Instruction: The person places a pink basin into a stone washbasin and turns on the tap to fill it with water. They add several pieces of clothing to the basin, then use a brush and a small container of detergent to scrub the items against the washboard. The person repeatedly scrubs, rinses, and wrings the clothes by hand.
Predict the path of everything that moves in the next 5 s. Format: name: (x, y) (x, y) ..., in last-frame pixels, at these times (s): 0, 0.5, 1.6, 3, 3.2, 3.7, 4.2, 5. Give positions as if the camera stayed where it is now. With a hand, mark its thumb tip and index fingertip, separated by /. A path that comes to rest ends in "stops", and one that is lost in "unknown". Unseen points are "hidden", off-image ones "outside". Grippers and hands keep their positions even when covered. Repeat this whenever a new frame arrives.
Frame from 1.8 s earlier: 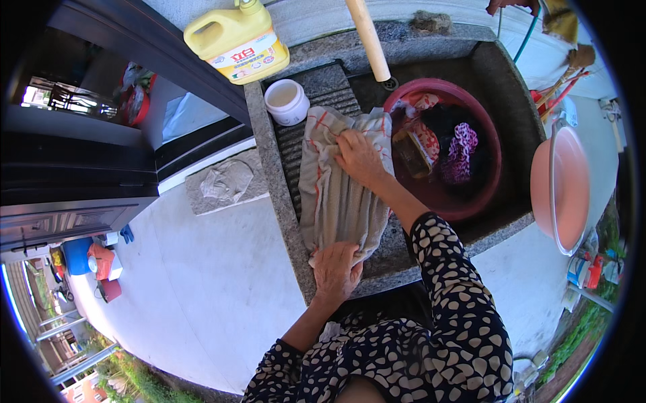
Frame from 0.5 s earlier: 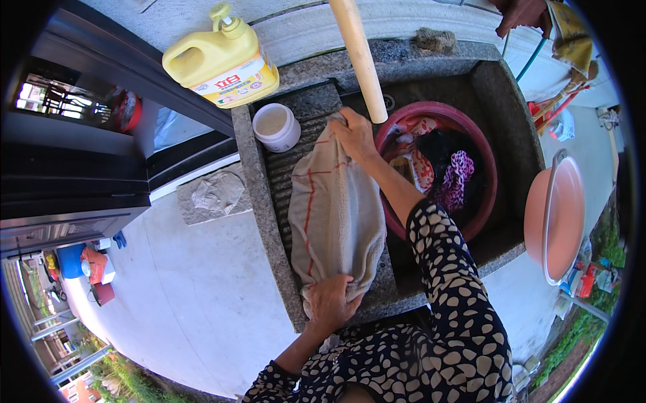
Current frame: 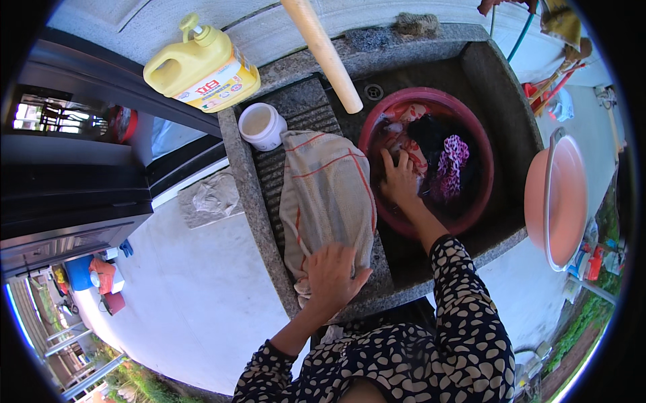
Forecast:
wooden scrub brush: (397, 167) (334, 238) (333, 224) (325, 138) (330, 224) (326, 182) (315, 129) (337, 191)
left hand: (363, 271)/(351, 261) (349, 279)/(347, 276) (353, 276)/(350, 266) (359, 275)/(362, 263) stops
right hand: (383, 179)/(387, 150) (339, 245)/(322, 237) (331, 224)/(316, 211) (316, 161)/(307, 145) (323, 232)/(304, 223) (317, 202)/(303, 187) (307, 154)/(298, 137) (327, 214)/(313, 198)

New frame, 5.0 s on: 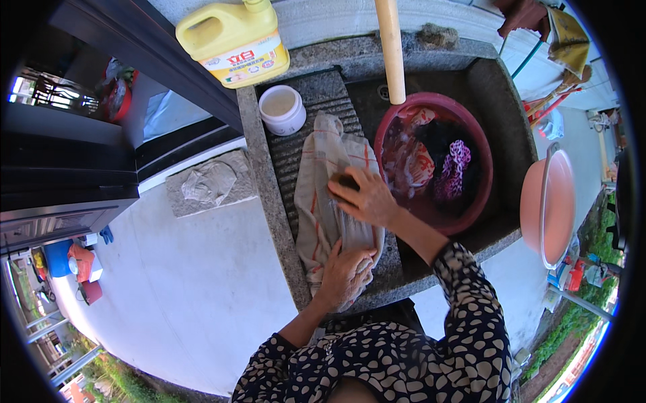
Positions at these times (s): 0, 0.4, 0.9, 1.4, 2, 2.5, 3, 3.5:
gray cloth with red stripes: (336, 210) (336, 207) (339, 204) (348, 198) (343, 202) (344, 208) (344, 211) (344, 199)
wooden scrub brush: (349, 183) (343, 156) (357, 138) (410, 140) (357, 131) (346, 162) (345, 176) (350, 210)
left hand: (370, 265)/(373, 254) (369, 266)/(373, 257) (368, 270)/(370, 257) (356, 249)/(354, 223) (369, 263)/(373, 244) (374, 280)/(380, 265) (375, 282)/(378, 271) (378, 281)/(376, 273)
right hand: (340, 205)/(330, 187) (335, 177)/(328, 157) (346, 143)/(345, 128) (395, 151)/(393, 130) (345, 151)/(341, 132) (339, 184)/(331, 165) (339, 196)/(329, 177) (347, 218)/(333, 200)

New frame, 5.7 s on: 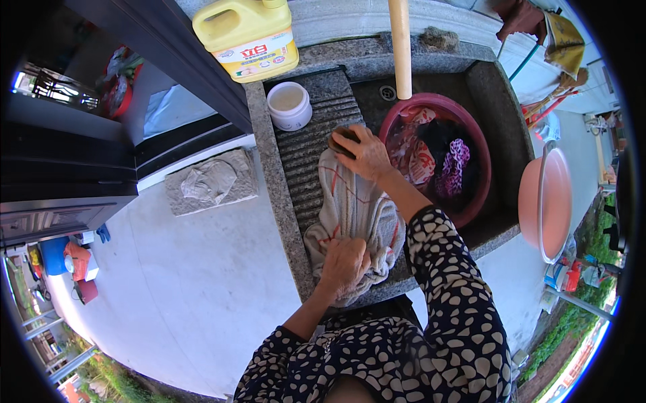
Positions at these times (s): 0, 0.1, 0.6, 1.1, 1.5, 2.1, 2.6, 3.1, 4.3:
gray cloth with red stripes: (355, 220) (355, 217) (354, 218) (354, 219) (357, 219) (352, 189) (350, 189) (350, 185) (345, 187)
wooden scrub brush: (348, 142) (356, 127) (352, 136) (353, 144) (367, 161) (348, 118) (345, 120) (352, 115) (353, 151)
left hand: (368, 252)/(361, 255) (366, 252)/(359, 254) (364, 250)/(358, 253) (364, 250)/(358, 253) (343, 232)/(330, 220) (361, 234)/(352, 211) (377, 267)/(377, 237) (378, 271)/(377, 233) (364, 252)/(346, 219)
right hand: (341, 157)/(337, 136) (344, 135)/(347, 117) (347, 149)/(343, 129) (346, 164)/(341, 144) (358, 170)/(350, 143) (337, 140)/(333, 114) (333, 141)/(329, 123) (339, 129)/(338, 110) (380, 137)/(382, 131)

